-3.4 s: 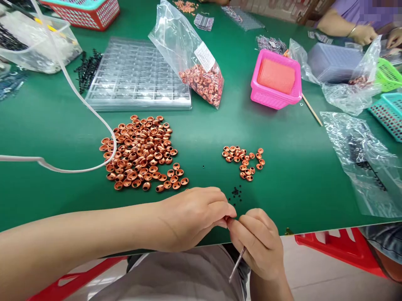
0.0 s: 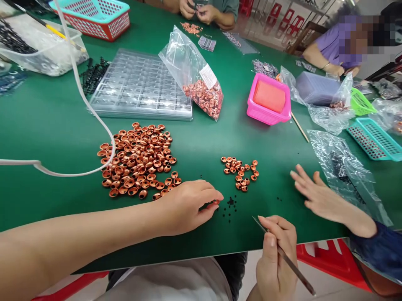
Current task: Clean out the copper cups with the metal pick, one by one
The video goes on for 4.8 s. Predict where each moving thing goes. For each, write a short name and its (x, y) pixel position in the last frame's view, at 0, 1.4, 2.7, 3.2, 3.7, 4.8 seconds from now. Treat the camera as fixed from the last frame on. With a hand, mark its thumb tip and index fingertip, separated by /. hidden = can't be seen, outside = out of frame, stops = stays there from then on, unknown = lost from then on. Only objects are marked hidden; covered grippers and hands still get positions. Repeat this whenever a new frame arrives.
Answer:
metal tweezers (pick): (284, 256) (269, 225) (265, 241) (255, 241) (252, 241) (252, 243)
right hand: (270, 237)/(262, 220) (258, 220)/(257, 211) (244, 228)/(247, 223) (236, 227)/(238, 220) (235, 229)/(235, 222) (235, 230)/(236, 222)

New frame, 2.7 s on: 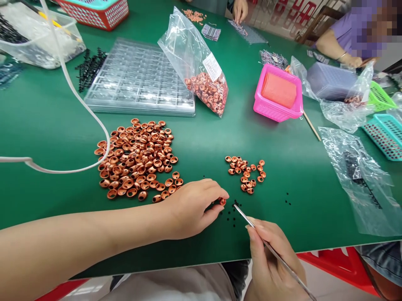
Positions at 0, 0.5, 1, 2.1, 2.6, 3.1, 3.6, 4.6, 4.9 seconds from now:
metal tweezers (pick): (274, 252) (262, 250) (259, 251) (259, 252) (264, 252) (266, 254) (391, 270) (289, 223) (286, 227)
small copper cup: (222, 201) (223, 204) (224, 204) (224, 204) (224, 210) (224, 211) (212, 203) (205, 202) (201, 204)
left hand: (221, 205)/(227, 203) (222, 207)/(230, 205) (222, 206)/(231, 205) (222, 207)/(231, 204) (220, 210)/(227, 211) (224, 211)/(231, 214) (211, 202)/(212, 208) (202, 211)/(204, 208) (196, 212)/(199, 210)
right hand: (250, 234)/(253, 230) (241, 233)/(244, 227) (240, 235)/(241, 229) (240, 236)/(241, 229) (242, 237)/(244, 231) (244, 237)/(246, 234) (376, 259)/(350, 247) (294, 212)/(278, 209) (293, 215)/(273, 209)

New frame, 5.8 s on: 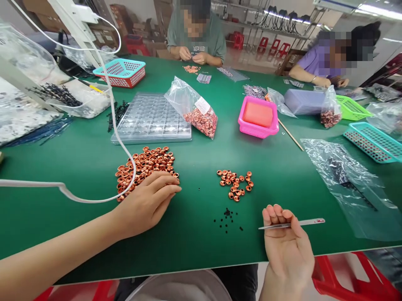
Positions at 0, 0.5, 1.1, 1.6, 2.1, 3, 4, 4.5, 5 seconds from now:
metal tweezers (pick): (292, 224) (295, 229) (303, 231) (297, 230) (283, 230) (275, 225) (269, 232) (272, 233) (273, 232)
left hand: (172, 194)/(183, 191) (240, 182)/(242, 169) (223, 204)/(221, 192) (214, 204)/(214, 203) (204, 216)/(212, 221) (205, 217)/(209, 215) (204, 210)/(215, 211) (209, 218)/(208, 212) (207, 214)/(210, 212)
right hand: (298, 220)/(288, 216) (297, 224)/(287, 221) (310, 229)/(297, 218) (305, 229)/(289, 220) (269, 224)/(269, 217) (263, 219)/(264, 214) (254, 223)/(250, 213) (258, 225)/(256, 215) (257, 222)/(258, 214)

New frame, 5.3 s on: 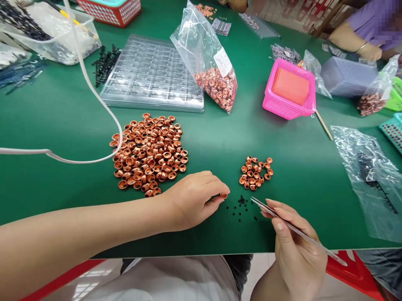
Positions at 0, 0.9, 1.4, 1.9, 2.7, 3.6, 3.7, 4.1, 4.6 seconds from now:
metal tweezers (pick): (298, 232) (283, 222) (290, 236) (273, 235) (270, 236) (271, 237) (270, 236) (276, 242) (275, 248)
small copper cup: (224, 195) (228, 195) (229, 197) (229, 199) (230, 199) (230, 199) (229, 199) (230, 205) (229, 206)
left hand: (223, 197)/(229, 198) (226, 197)/(233, 196) (228, 198)/(235, 198) (228, 199)/(234, 200) (228, 200)/(234, 199) (228, 200)/(234, 200) (228, 200)/(234, 200) (228, 205)/(235, 209) (227, 205)/(236, 209)
right hand: (275, 219)/(278, 213) (262, 211)/(262, 207) (264, 219)/(264, 217) (251, 220)/(250, 217) (248, 221)/(249, 216) (248, 222)/(248, 216) (248, 221)/(248, 217) (251, 227)/(253, 223) (248, 230)/(249, 225)

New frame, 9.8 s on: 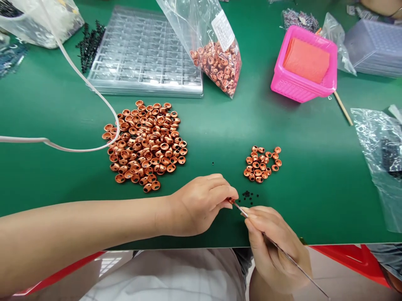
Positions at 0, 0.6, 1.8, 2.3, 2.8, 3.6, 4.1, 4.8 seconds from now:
metal tweezers (pick): (280, 249) (303, 240) (305, 247) (312, 250) (315, 252) (324, 250) (303, 230) (301, 232)
small copper cup: hidden hidden (225, 207) (225, 207) (225, 207) (198, 197) (233, 195) (233, 193)
left hand: (230, 200)/(237, 204) (235, 202)/(242, 201) (226, 199)/(227, 195) (206, 192)/(200, 196) (248, 175)/(245, 170) (197, 195)/(201, 198) (230, 196)/(237, 197) (231, 195)/(236, 195)
right hand: (251, 223)/(251, 220) (274, 222)/(280, 222) (275, 226)/(283, 226) (283, 230)/(292, 231) (285, 231)/(294, 232) (290, 228)/(296, 228) (274, 214)/(277, 211) (272, 215)/(275, 214)

